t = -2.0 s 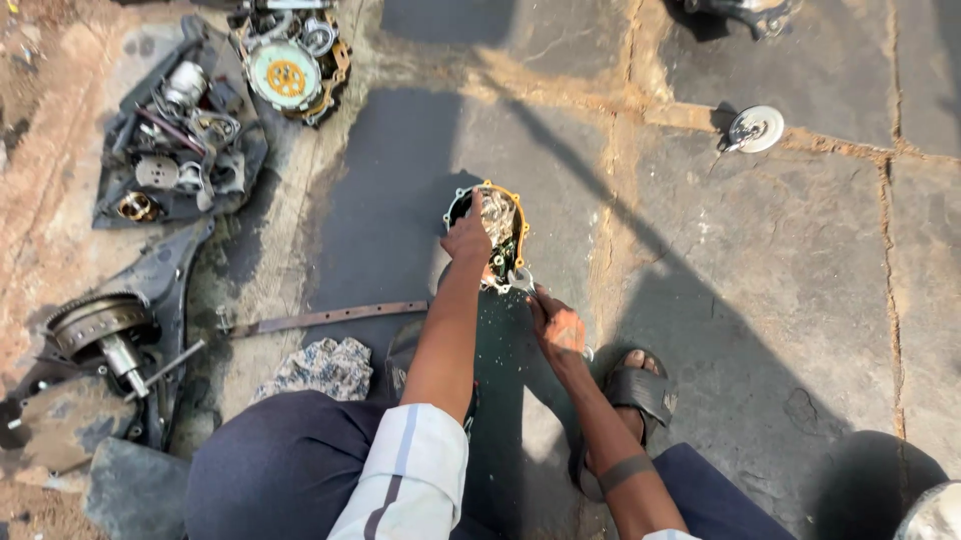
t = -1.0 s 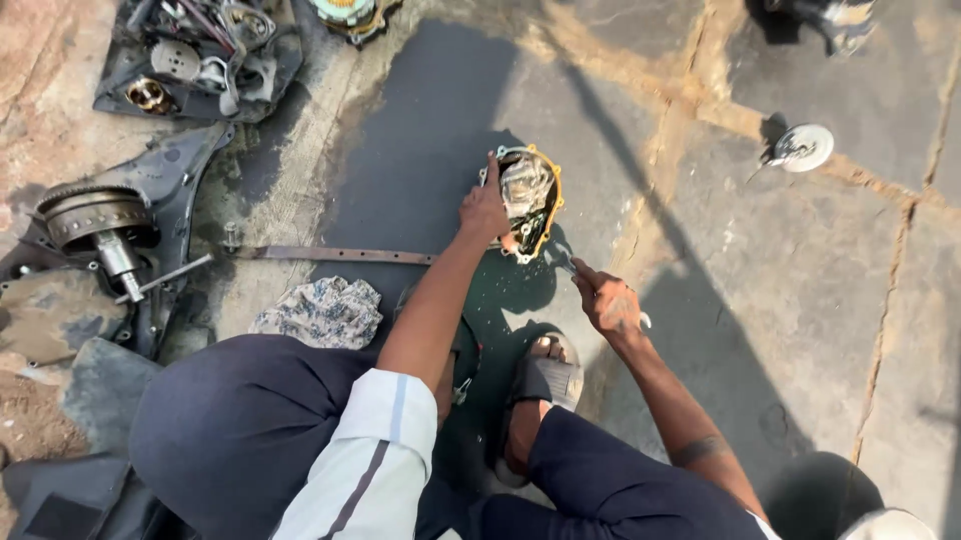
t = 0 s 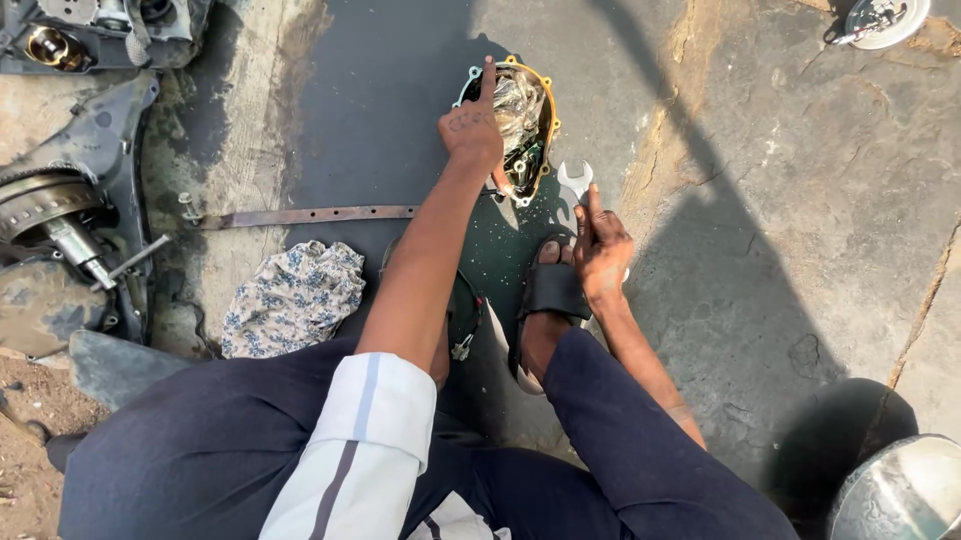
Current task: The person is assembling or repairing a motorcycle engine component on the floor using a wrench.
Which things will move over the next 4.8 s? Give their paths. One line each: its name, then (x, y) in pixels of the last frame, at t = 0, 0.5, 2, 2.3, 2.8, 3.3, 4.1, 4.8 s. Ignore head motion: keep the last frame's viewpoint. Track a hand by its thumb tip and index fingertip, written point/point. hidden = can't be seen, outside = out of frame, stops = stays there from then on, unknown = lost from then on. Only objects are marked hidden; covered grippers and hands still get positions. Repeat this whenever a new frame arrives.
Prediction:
silver open-ended wrench: (592, 225) (576, 234) (578, 237) (573, 229) (564, 240) (565, 238) (571, 237) (570, 225)
right hand: (579, 211)/(591, 185) (562, 223)/(571, 197) (554, 224)/(557, 200) (548, 220)/(548, 197) (538, 230)/(538, 206) (539, 230)/(539, 205) (543, 229)/(544, 199) (555, 211)/(554, 186)

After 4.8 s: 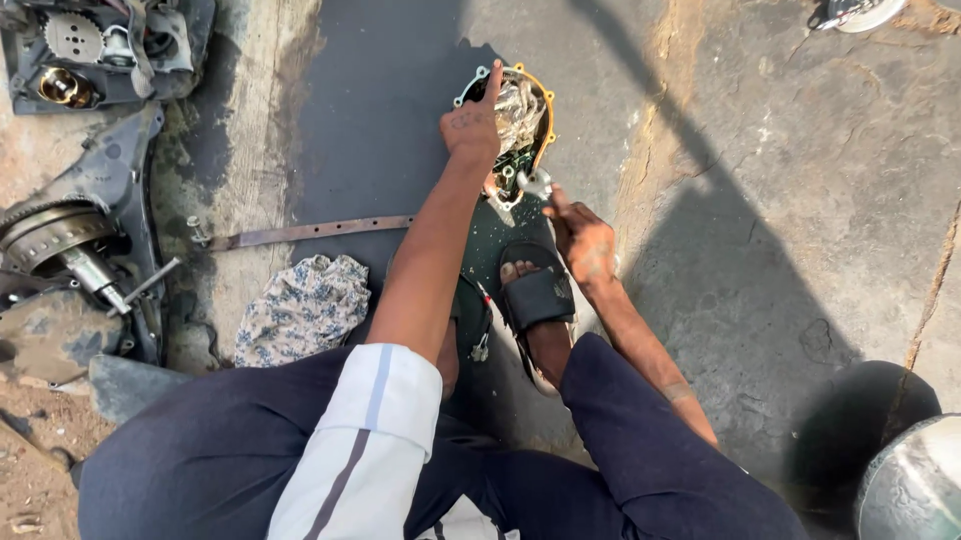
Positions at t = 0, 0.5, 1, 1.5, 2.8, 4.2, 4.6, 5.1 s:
right hand: (552, 211)/(550, 186) (545, 216)/(549, 189) (549, 216)/(546, 191) (553, 208)/(564, 182) (547, 210)/(551, 189) (558, 196)/(568, 168) (550, 208)/(556, 181) (546, 209)/(553, 181)

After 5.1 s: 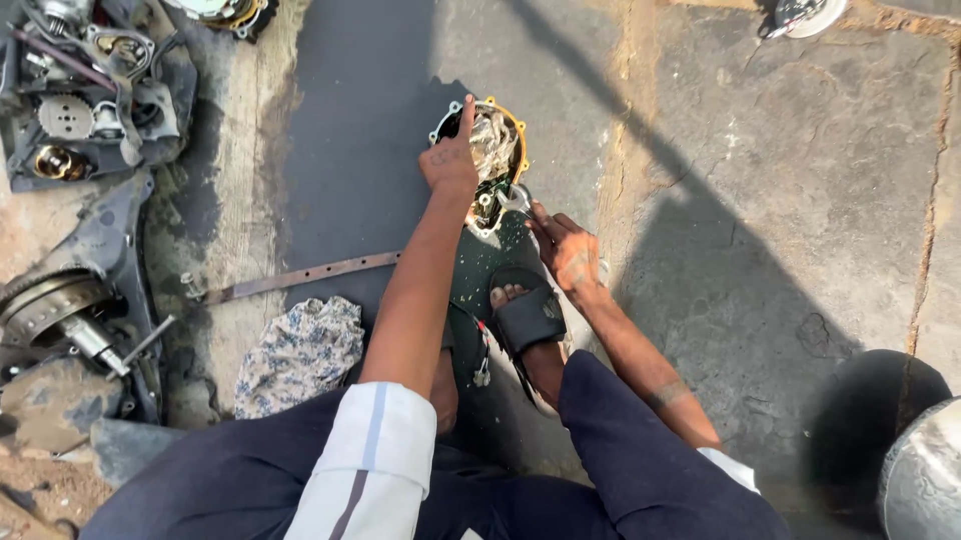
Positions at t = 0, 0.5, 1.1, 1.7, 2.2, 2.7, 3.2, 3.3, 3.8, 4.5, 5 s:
engine cover with yellow gasket: (479, 164) (482, 162) (481, 163) (483, 154) (484, 160) (496, 156) (492, 156) (494, 151) stops
left hand: (461, 162)/(466, 89) (462, 164)/(465, 87) (463, 161)/(463, 89) (462, 160)/(468, 88) (461, 163)/(473, 86) (472, 218)/(474, 98) (472, 216)/(465, 95) (478, 216)/(465, 99) (468, 195)/(469, 95) (469, 189)/(469, 93) (462, 182)/(467, 95)
right hand: (528, 227)/(532, 200) (539, 226)/(538, 202) (542, 218)/(550, 190) (537, 232)/(524, 199) (518, 255)/(530, 235) (540, 232)/(543, 203) (535, 230)/(534, 204) (541, 217)/(545, 192) (534, 231)/(530, 203) (543, 222)/(546, 193) (540, 230)/(536, 203)

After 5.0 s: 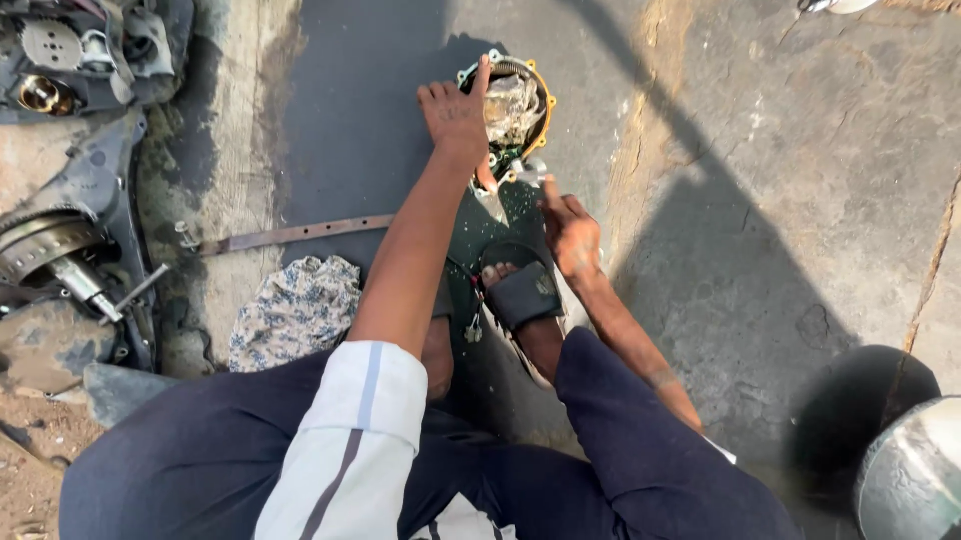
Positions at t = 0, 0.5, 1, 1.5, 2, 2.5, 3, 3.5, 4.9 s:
silver open-ended wrench: (557, 213) (553, 215) (550, 220) (554, 225) (560, 220) (555, 215) (569, 198) (558, 194) (556, 206)
left hand: (470, 154)/(480, 61) (471, 152)/(482, 67) (473, 142)/(477, 62) (472, 142)/(476, 57) (478, 153)/(470, 55) (472, 149)/(471, 65) (481, 183)/(486, 58) (473, 145)/(496, 49) (470, 119)/(503, 57)
right hand: (548, 208)/(546, 179) (535, 209)/(537, 180) (537, 210)/(538, 183) (538, 214)/(542, 189) (545, 209)/(555, 180) (537, 208)/(543, 183) (554, 188)/(556, 159) (545, 187)/(542, 154) (537, 194)/(546, 163)

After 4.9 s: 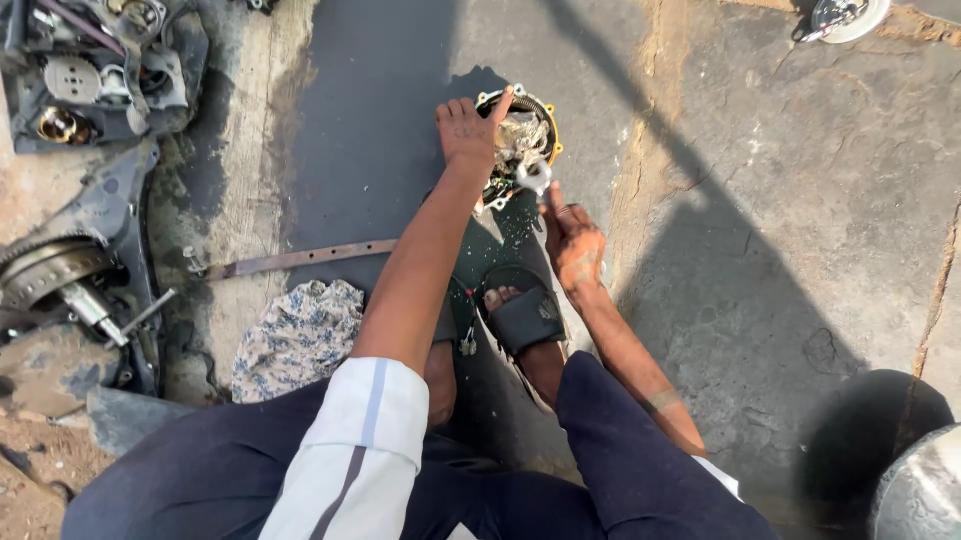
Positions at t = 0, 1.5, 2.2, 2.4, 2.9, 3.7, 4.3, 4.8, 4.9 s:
left hand: (477, 136)/(511, 76) (478, 138)/(515, 79) (476, 137)/(516, 76) (471, 135)/(515, 78) (469, 137)/(513, 80) (507, 203)/(471, 84) (485, 163)/(460, 102) stops
right hand: (543, 210)/(552, 180) (544, 213)/(555, 186) (542, 212)/(545, 185) (544, 206)/(550, 181) (547, 206)/(553, 184) (565, 210)/(577, 183) (554, 217)/(564, 192) (548, 214)/(553, 189) (563, 211)/(574, 185)

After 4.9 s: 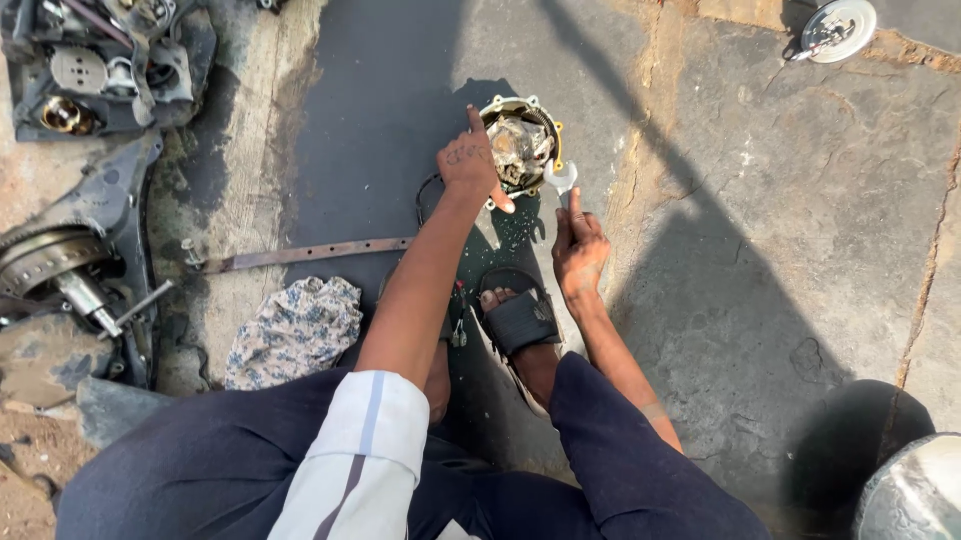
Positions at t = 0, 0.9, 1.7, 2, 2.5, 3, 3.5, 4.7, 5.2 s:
left hand: (489, 165)/(465, 100) (491, 171)/(469, 96) (487, 164)/(483, 83) (482, 149)/(488, 90) (482, 149)/(488, 90) (480, 153)/(487, 93) (484, 152)/(491, 94) (486, 152)/(495, 93) (487, 145)/(500, 95)
right hand: (562, 213)/(574, 188) (551, 226)/(556, 202) (564, 209)/(575, 185) (556, 218)/(557, 187) (547, 223)/(545, 212) (551, 219)/(550, 209) (551, 227)/(556, 203) (574, 212)/(585, 187) (575, 215)/(586, 190)

